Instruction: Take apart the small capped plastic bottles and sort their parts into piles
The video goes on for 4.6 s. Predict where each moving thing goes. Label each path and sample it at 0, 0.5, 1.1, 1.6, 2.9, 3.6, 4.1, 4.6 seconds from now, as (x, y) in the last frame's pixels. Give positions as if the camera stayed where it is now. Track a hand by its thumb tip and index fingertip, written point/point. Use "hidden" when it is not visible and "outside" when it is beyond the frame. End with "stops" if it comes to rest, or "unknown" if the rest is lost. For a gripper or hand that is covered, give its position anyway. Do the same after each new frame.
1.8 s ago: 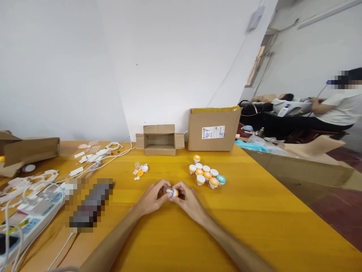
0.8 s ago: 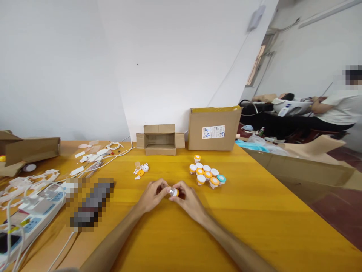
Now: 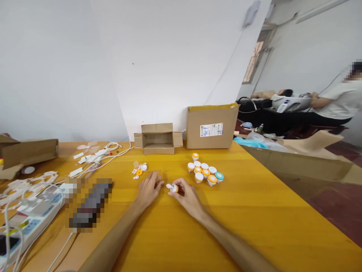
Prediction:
clear plastic cap: (160, 180) (159, 175) (160, 164) stops
white printed plastic insert: (169, 186) (169, 186) (168, 186) (169, 187) (167, 189) (166, 185) (163, 181) (164, 179)
left hand: (160, 182)/(160, 175) (158, 182)/(159, 183) (162, 181)/(163, 173) (168, 188)/(170, 188) (171, 190)/(172, 194) (171, 185)/(170, 191) (166, 180)/(167, 183) (164, 178)/(167, 181)

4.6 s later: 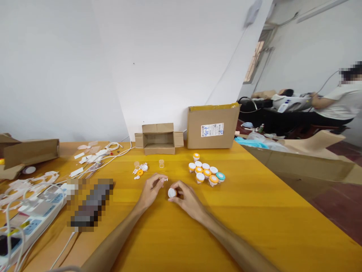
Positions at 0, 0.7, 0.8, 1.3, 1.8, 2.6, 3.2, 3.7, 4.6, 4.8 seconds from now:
white printed plastic insert: (165, 179) (166, 181) (167, 182) (171, 187) (172, 188) (172, 188) (173, 187) (172, 185) stops
left hand: (166, 178)/(168, 180) (168, 183)/(167, 180) (169, 184)/(167, 180) (175, 191)/(174, 186) (176, 192)/(175, 189) (175, 192)/(176, 189) (175, 190)/(175, 186) (173, 188)/(172, 187) stops
right hand: (169, 198)/(171, 192) (167, 205)/(169, 193) (166, 205)/(169, 189) (172, 185)/(170, 191) (174, 185)/(173, 195) (175, 184)/(176, 196) (175, 183)/(176, 195) (176, 183)/(177, 198) (174, 184)/(173, 192) (173, 185)/(173, 192)

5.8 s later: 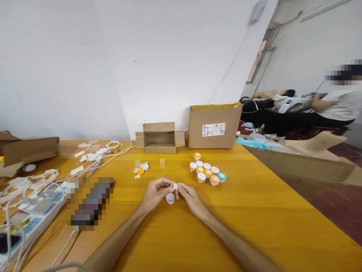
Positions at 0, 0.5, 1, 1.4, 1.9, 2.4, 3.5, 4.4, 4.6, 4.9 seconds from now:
small white printed tab: (171, 186) (160, 177) (161, 173) (160, 170) stops
white printed plastic insert: (175, 186) (174, 183) (173, 184) (174, 182) (172, 182) (172, 186) (162, 180) (162, 175) stops
small white printed tab: hidden hidden hidden hidden (175, 182) (175, 186) (176, 185) (166, 170) stops
left hand: (175, 190)/(175, 187) (161, 178)/(162, 177) (160, 182)/(166, 179) (167, 181)/(171, 180) (171, 185)/(171, 184) (174, 189)/(173, 187) (159, 181)/(161, 184) (159, 182)/(165, 178) stops
right hand: (178, 184)/(177, 197) (177, 181)/(174, 189) (174, 184)/(171, 184) (175, 184)/(171, 182) (174, 184)/(169, 184) (173, 185)/(172, 193) (178, 185)/(177, 189) (171, 177)/(168, 178) (171, 196)/(169, 188) (169, 199)/(166, 195)

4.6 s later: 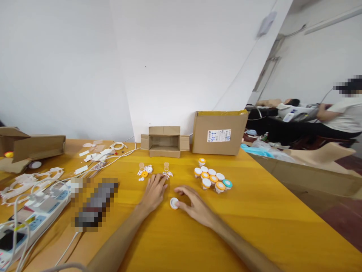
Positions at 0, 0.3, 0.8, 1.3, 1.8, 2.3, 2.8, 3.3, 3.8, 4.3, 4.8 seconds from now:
round white lid: (174, 202) (174, 199) (174, 198) (174, 198) (177, 192) (175, 185) stops
left hand: (163, 185)/(170, 179) (163, 186)/(170, 181) (173, 206)/(175, 193) (175, 205)/(175, 192) (169, 202)/(174, 192) (169, 199)/(170, 189) (171, 197)/(170, 191) (170, 199)/(171, 194) (171, 199)/(171, 198) (173, 198)/(171, 201) (172, 200)/(170, 202)
right hand: (175, 201)/(173, 193) (173, 204)/(170, 199) (173, 201)/(171, 203) (174, 200)/(174, 204) (178, 193)/(177, 196) (177, 187)/(172, 187) (174, 194)/(170, 198) (174, 195)/(170, 199) (175, 195)/(171, 200) (175, 195)/(171, 199) (179, 192)/(175, 196)

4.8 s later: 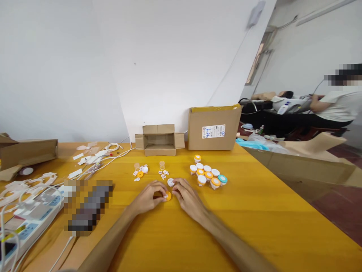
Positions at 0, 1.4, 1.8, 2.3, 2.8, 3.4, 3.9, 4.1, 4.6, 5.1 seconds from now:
left hand: (168, 199)/(166, 201) (167, 199)/(167, 204) (167, 198)/(167, 204) (166, 200)/(166, 203) (161, 200)/(164, 203) (167, 196)/(162, 199) (162, 186)/(161, 190) (160, 186)/(161, 190) (160, 186)/(163, 190) (158, 185)/(164, 185)
right hand: (175, 191)/(171, 195) (170, 197)/(166, 204) (170, 197)/(166, 204) (170, 197)/(166, 204) (169, 197)/(164, 203) (169, 198)/(165, 204) (175, 194)/(170, 198) (174, 196)/(164, 195) (173, 192)/(166, 185) (172, 195)/(164, 187)

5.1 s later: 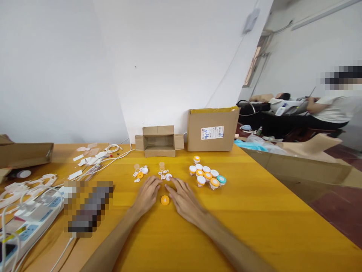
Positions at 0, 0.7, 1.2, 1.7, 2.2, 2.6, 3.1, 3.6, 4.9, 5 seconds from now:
orange plastic bottle body: (165, 200) (166, 200) (167, 201) (167, 200) (166, 201) (168, 201) (167, 201) (166, 199) (172, 190) (172, 190)
left hand: (157, 186)/(164, 185) (164, 199)/(167, 202) (167, 198)/(169, 204) (166, 198)/(167, 203) (166, 198)/(168, 203) (165, 199)/(168, 203) (166, 197)/(167, 201) (158, 187)/(161, 189) (167, 201)/(168, 202) (167, 199)/(168, 203)
right hand: (171, 196)/(163, 188) (175, 201)/(166, 197) (168, 203)/(166, 201) (168, 203)/(167, 202) (168, 203)/(166, 202) (169, 203)/(166, 202) (168, 203)/(165, 201) (167, 203)/(164, 200) (174, 193)/(169, 191) (174, 193)/(169, 190)

